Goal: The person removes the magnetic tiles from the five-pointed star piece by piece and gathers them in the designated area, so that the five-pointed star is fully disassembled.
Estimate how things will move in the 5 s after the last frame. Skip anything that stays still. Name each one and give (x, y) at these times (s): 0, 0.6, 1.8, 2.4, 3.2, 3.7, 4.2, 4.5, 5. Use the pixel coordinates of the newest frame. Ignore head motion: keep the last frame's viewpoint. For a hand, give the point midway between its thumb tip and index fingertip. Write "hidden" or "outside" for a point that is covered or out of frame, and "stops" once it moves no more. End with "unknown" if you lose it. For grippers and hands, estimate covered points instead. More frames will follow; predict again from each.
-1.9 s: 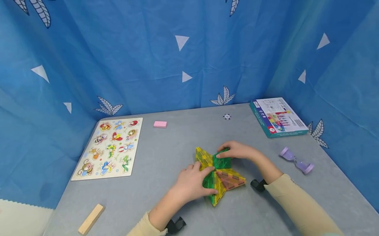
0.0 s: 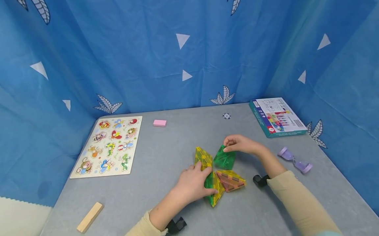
green triangular magnetic tile: (226, 161) (227, 149) (211, 141) (214, 141) (243, 126) (242, 130) stops
green triangular magnetic tile: (219, 155) (222, 155) (210, 153) (206, 154) (204, 153) (204, 153) (201, 150) (200, 149) (186, 138)
purple triangular magnetic tile: hidden hidden (218, 165) (215, 165) (213, 164) (212, 165) (212, 160) (213, 158) (222, 129)
left hand: (216, 183) (215, 183) (209, 160) (206, 166) (204, 165) (204, 165) (201, 162) (202, 155) (181, 142)
right hand: (225, 150) (230, 143) (219, 140) (220, 139) (246, 123) (248, 122) (218, 155) (213, 163) (224, 131)

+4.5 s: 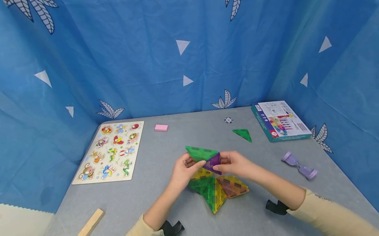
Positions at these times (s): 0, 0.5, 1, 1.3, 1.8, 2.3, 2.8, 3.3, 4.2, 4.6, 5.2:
green triangular magnetic tile: (200, 154) (186, 144) (168, 145) (165, 156) (163, 157) stops
purple triangular magnetic tile: (213, 163) (222, 134) (215, 127) (209, 135) stops
yellow triangular magnetic tile: (235, 180) (235, 180) (235, 180) (235, 180) (235, 180) (235, 180) (235, 180) (233, 179) (233, 175) (232, 165) (218, 164)
pink triangular magnetic tile: (232, 189) (232, 189) (232, 189) (232, 189) (232, 189) (232, 189) (232, 189) (231, 188) (231, 182) (228, 171) (213, 167)
left hand: (203, 160) (181, 147) (164, 142) (164, 150) (162, 152) (160, 146) (202, 168) (216, 187) (216, 189) (216, 187) (211, 168)
right hand: (213, 169) (225, 136) (218, 126) (211, 134) (213, 132) (221, 127) (228, 154) (225, 182) (226, 178) (226, 164) (214, 159)

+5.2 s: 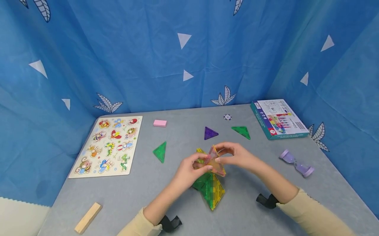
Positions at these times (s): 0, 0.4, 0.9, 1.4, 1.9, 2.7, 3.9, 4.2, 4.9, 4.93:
yellow triangular magnetic tile: (219, 161) (218, 163) (224, 159) (252, 148) (255, 153) (255, 157) stops
pink triangular magnetic tile: (214, 164) (212, 165) (209, 162) (200, 155) (201, 155) (216, 168) (185, 134) (184, 134) stops
yellow triangular magnetic tile: hidden hidden hidden (202, 156) (202, 156) (217, 161) (228, 147) stops
left hand: (211, 164) (208, 166) (205, 165) (197, 158) (198, 158) (211, 171) (182, 132) (181, 129) stops
right hand: (214, 156) (214, 159) (224, 153) (254, 142) (258, 147) (219, 164) (228, 144) (228, 145) (234, 139) (234, 140)

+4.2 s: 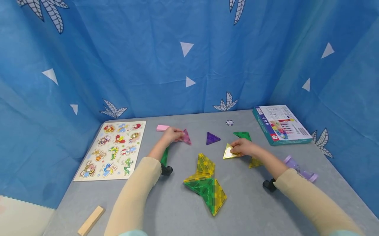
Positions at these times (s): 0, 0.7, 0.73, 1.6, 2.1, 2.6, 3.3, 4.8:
yellow triangular magnetic tile: (219, 197) (219, 197) (219, 197) (219, 196) (218, 197) (221, 189) (226, 181) (223, 169)
green triangular magnetic tile: (209, 196) (209, 196) (209, 196) (210, 196) (209, 196) (213, 187) (218, 179) (198, 174)
left hand: (183, 134) (180, 130) (181, 131) (210, 185) (208, 186) (206, 180) (205, 181) (198, 178)
right hand: (230, 150) (235, 144) (235, 144) (219, 192) (218, 194) (224, 187) (230, 179) (228, 166)

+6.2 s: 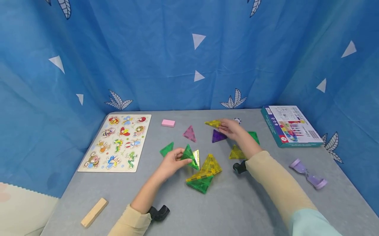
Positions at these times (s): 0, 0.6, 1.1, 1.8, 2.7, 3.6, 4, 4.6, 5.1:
green triangular magnetic tile: (189, 156) (199, 155) (195, 151) (190, 159) stops
yellow triangular magnetic tile: (195, 158) (206, 157) (221, 151) (251, 186) (246, 186) (250, 187) stops
green triangular magnetic tile: (201, 184) (201, 184) (201, 184) (201, 184) (201, 184) (201, 184) (203, 186) (210, 189) (217, 189)
yellow triangular magnetic tile: (199, 176) (199, 176) (199, 176) (199, 176) (199, 176) (199, 176) (197, 178) (202, 183) (205, 186)
left hand: (190, 160) (201, 158) (195, 153) (193, 156) (190, 160) (212, 170) (215, 174) stops
right hand: (222, 120) (209, 154) (224, 148) (250, 182) (244, 178) (226, 183) (210, 189) (215, 185) (220, 185)

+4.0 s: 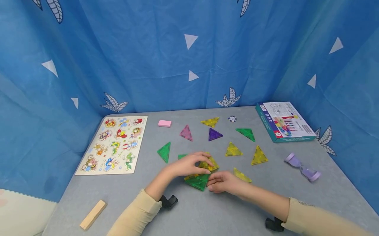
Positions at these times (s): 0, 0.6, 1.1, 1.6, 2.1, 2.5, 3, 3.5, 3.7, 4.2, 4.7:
green triangular magnetic tile: (199, 182) (206, 185) (212, 184) (244, 167) (277, 176) (277, 178) stops
yellow triangular magnetic tile: (194, 176) (199, 181) (202, 184) (202, 183) (202, 183) (202, 183) (202, 184) (202, 183) (202, 182) (203, 176) (198, 173)
purple triangular magnetic tile: hidden hidden hidden (209, 188) (209, 188) (209, 188) (209, 188) (209, 188) (208, 189) (204, 193) (200, 194)
left hand: (211, 171) (212, 172) (213, 172) (213, 172) (213, 173) (213, 173) (213, 175) (213, 175) (212, 175) (209, 176) (202, 174)
right hand: (207, 186) (212, 182) (217, 182) (251, 168) (283, 176) (285, 175) (236, 163) (210, 170) (211, 171) (213, 177) (218, 174)

